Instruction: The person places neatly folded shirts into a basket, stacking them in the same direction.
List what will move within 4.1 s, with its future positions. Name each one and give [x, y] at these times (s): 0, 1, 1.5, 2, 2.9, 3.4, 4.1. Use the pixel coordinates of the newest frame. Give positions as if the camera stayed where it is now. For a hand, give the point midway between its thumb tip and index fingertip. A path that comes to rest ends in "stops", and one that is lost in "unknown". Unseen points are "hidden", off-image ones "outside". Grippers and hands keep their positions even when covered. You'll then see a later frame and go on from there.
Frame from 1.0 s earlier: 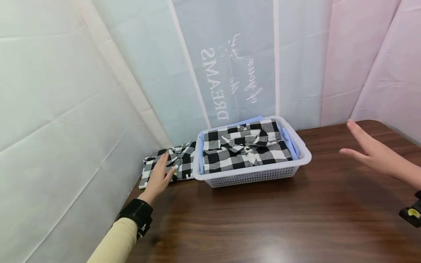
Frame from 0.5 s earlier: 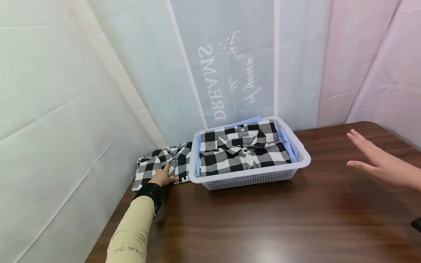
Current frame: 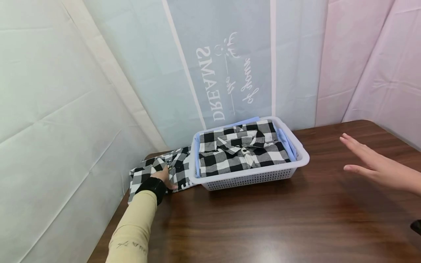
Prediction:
folded black-and-white checked shirt with white lettering: [162, 172] [175, 237] hidden hidden [286, 231] [285, 231] [277, 196]
left hand: [173, 179] [179, 256] unknown
right hand: [350, 153] [352, 157] [347, 160] [337, 168] [324, 190] [319, 194] [343, 171]

